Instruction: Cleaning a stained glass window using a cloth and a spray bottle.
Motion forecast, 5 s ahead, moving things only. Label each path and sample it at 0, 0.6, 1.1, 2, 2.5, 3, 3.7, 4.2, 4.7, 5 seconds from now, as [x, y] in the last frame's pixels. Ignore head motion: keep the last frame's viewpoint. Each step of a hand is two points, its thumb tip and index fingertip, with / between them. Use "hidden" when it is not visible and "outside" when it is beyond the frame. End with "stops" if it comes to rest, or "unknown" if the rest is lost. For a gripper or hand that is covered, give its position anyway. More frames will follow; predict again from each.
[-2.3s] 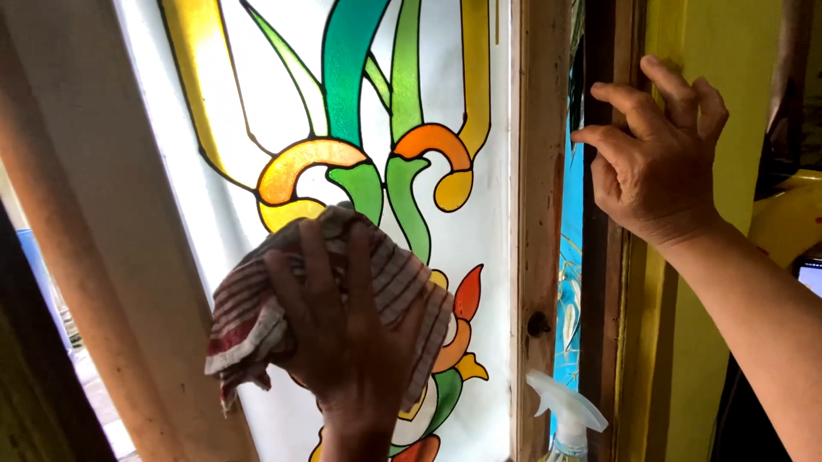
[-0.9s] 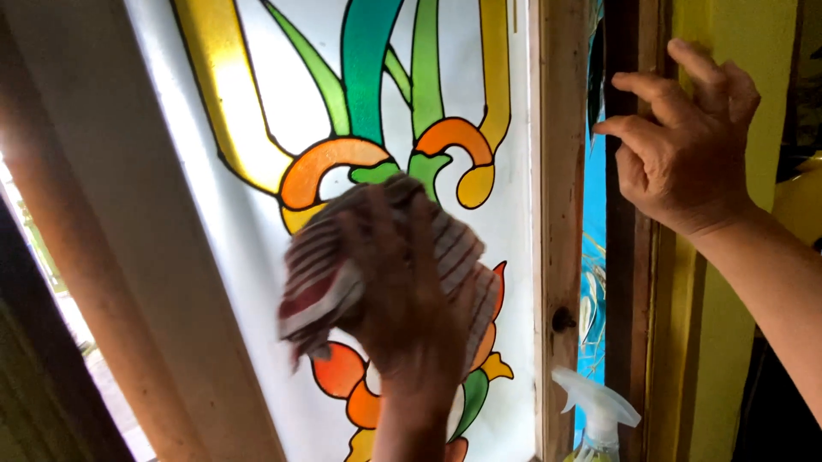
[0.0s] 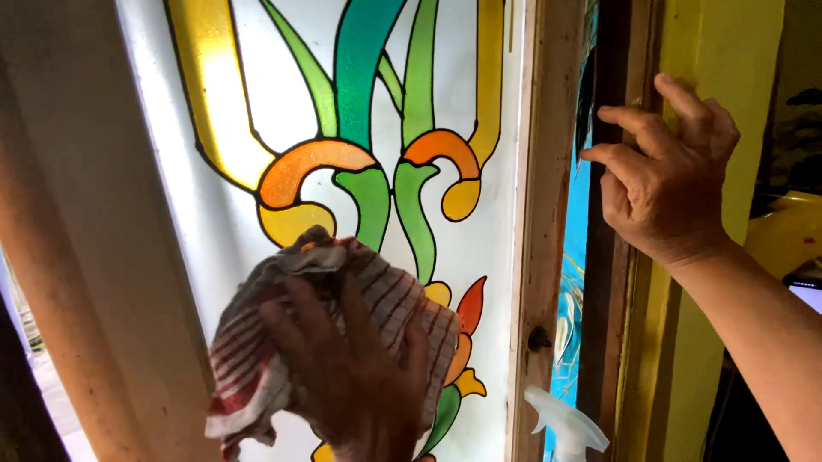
red and white striped cloth: [327, 334] [472, 276] [293, 216] [400, 95] [361, 97] [450, 190] outside [457, 97] outside outside
left hand: [418, 324]/[347, 273] [502, 302]/[490, 245] [396, 217]/[324, 165] [462, 138]/[436, 41] [449, 136]/[400, 54] [495, 230]/[480, 162] [375, 8]/outside [477, 151]/[484, 59] outside [450, 1]/outside
right hand: [621, 154]/[597, 168] [616, 157]/[595, 169] [617, 152]/[600, 169] [614, 160]/[597, 169] [602, 168]/[589, 177] [601, 170]/[581, 169] [599, 168]/[579, 167] [591, 182]/[576, 177] [592, 188]/[577, 175] [594, 193]/[575, 175]

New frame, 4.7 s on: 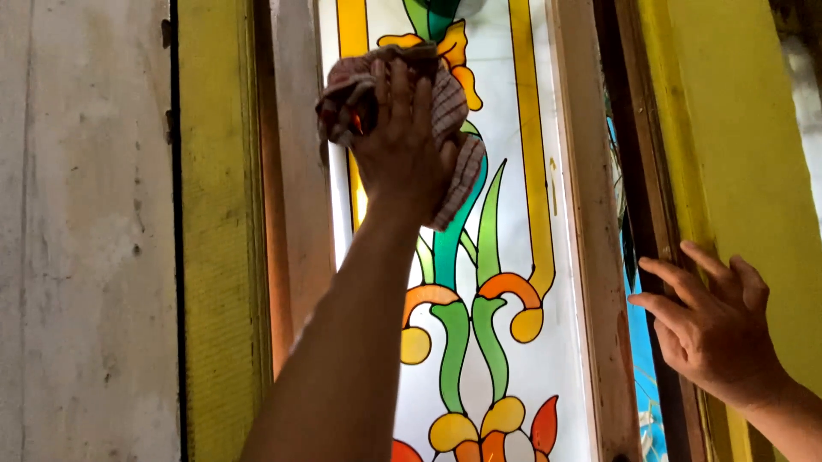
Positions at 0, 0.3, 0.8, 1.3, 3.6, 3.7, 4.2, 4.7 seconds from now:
red and white striped cloth: [401, 115] [457, 149] [401, 102] [403, 107] [415, 97] [438, 111] [427, 118] [442, 72]
left hand: [456, 142]/[428, 77] [502, 177]/[487, 112] [454, 126]/[429, 63] [458, 133]/[429, 67] [467, 109]/[434, 32] [483, 127]/[459, 55] [466, 140]/[446, 80] [500, 92]/[465, 27]
right hand: [662, 315]/[641, 302] [664, 321]/[638, 303] [658, 321]/[656, 273] [660, 315]/[698, 248] [657, 184]/[662, 137] [614, 200]/[619, 146] [639, 222]/[606, 192] [646, 223]/[622, 193]

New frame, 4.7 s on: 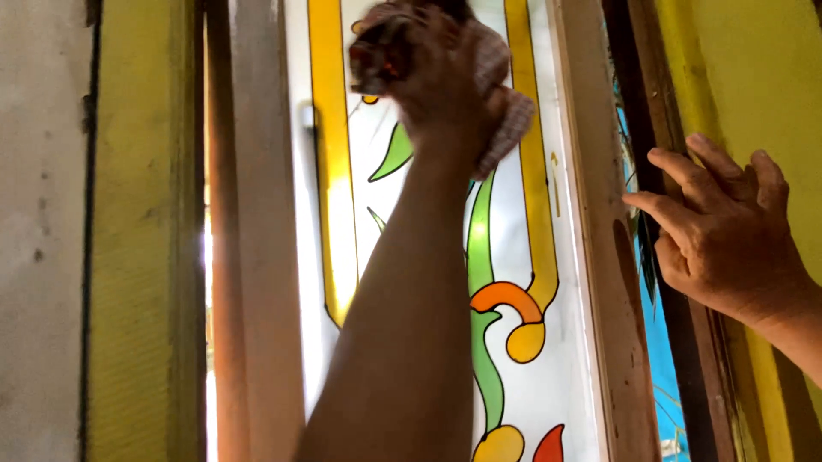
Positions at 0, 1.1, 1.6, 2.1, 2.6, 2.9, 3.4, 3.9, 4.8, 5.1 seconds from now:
red and white striped cloth: [439, 71] [443, 160] [413, 136] [472, 72] [503, 158] [406, 80] [421, 143] [488, 241] [426, 178] [474, 288]
left hand: [503, 90]/[463, 22] [503, 200]/[491, 131] [483, 156]/[434, 88] [533, 100]/[512, 33] [565, 191]/[547, 129] [464, 97]/[434, 34] [493, 162]/[446, 93] [550, 272]/[524, 202] [505, 209]/[463, 141] [538, 315]/[497, 241]
right hand: [672, 233]/[642, 199] [675, 234]/[648, 189] [673, 234]/[646, 192] [687, 238]/[659, 191] [701, 238]/[674, 195] [703, 243]/[675, 197] [704, 236]/[675, 194] stops

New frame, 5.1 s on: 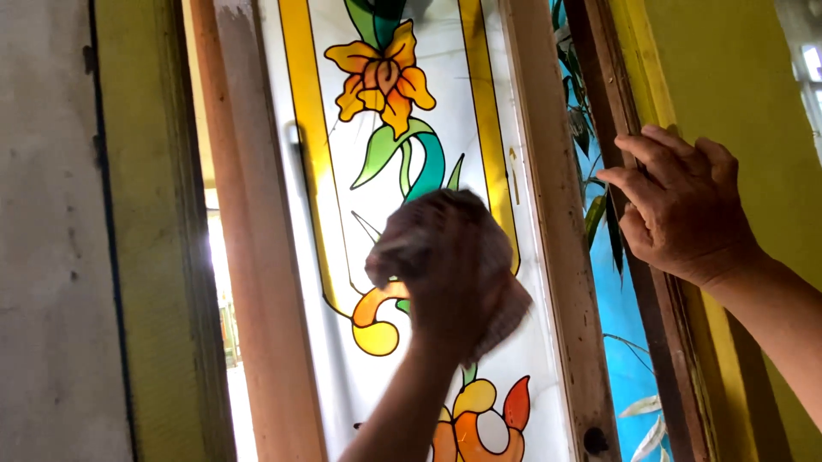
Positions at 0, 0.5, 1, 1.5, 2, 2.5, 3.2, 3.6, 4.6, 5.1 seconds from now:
red and white striped cloth: [450, 263] [422, 167] [475, 154] [555, 302] [472, 171] [376, 242] [298, 229] [383, 310] [498, 301] [413, 174]
left hand: [505, 281]/[466, 221] [457, 187]/[447, 137] [500, 161]/[490, 118] [550, 328]/[584, 306] [508, 194]/[512, 162] [403, 246]/[378, 204] [350, 211]/[299, 187] [434, 297]/[381, 258] [525, 322]/[510, 270] [458, 190]/[421, 136]
right hand: [639, 203]/[610, 173] [636, 204]/[610, 174] [633, 204]/[608, 172] [627, 207]/[604, 176] [630, 207]/[607, 170] [620, 216]/[599, 178] [634, 206]/[608, 175] [656, 202]/[626, 174] [661, 193]/[625, 163] [659, 196]/[626, 168]

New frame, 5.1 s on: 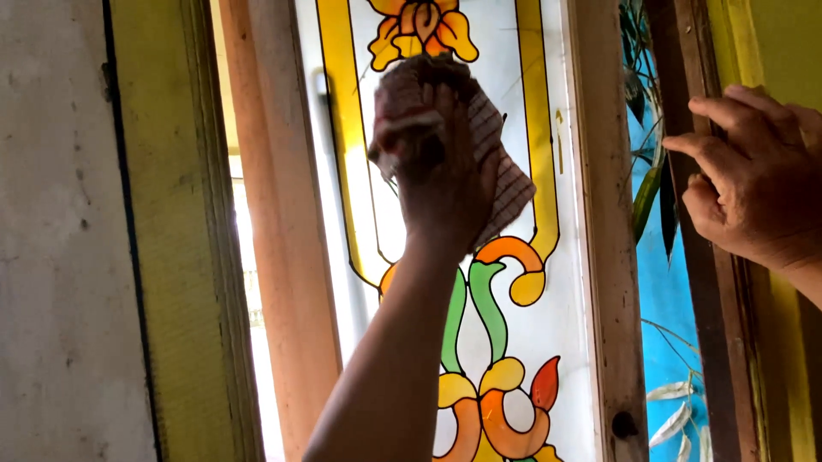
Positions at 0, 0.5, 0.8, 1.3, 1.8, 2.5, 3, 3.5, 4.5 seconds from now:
red and white striped cloth: [447, 139] [542, 245] [457, 89] [422, 67] [550, 85] [412, 85] [495, 132] [534, 165] [480, 72]
left hand: [493, 159]/[459, 98] [565, 273]/[558, 218] [492, 112]/[453, 40] [477, 82]/[424, 24] [569, 117]/[576, 50] [448, 65]/[408, 17] [522, 129]/[504, 86] [552, 197]/[541, 154] [514, 88]/[482, 33]
right hand: [710, 173]/[676, 141] [704, 173]/[673, 144] [704, 175]/[675, 146] [712, 179]/[680, 150] [715, 182]/[684, 147] [717, 178]/[689, 148] [720, 171]/[689, 146] [726, 176]/[693, 148] [734, 175]/[703, 149]

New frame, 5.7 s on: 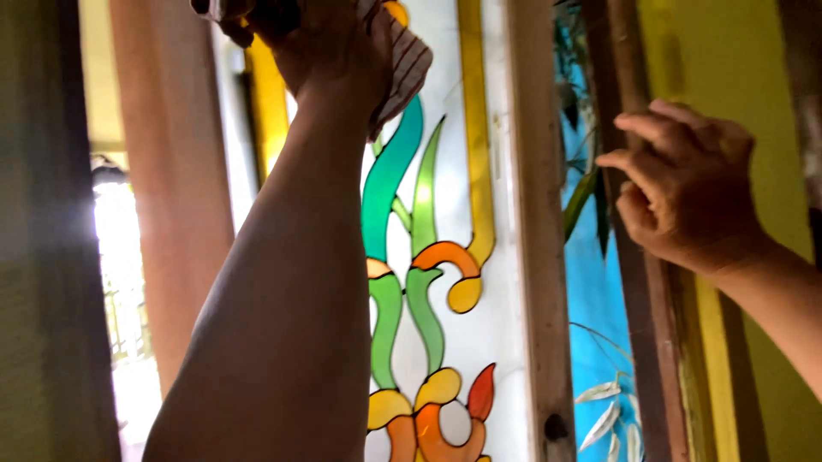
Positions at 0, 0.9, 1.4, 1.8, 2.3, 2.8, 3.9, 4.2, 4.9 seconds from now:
red and white striped cloth: hidden [329, 23] [312, 44] [415, 112] [299, 43] [388, 95] [349, 161] [457, 195] [296, 214]
right hand: [641, 182]/[614, 161] [636, 189]/[616, 165] [631, 186]/[606, 167] [624, 185]/[599, 168] [628, 184]/[603, 168] [627, 184]/[601, 171] [630, 182]/[602, 172] stops

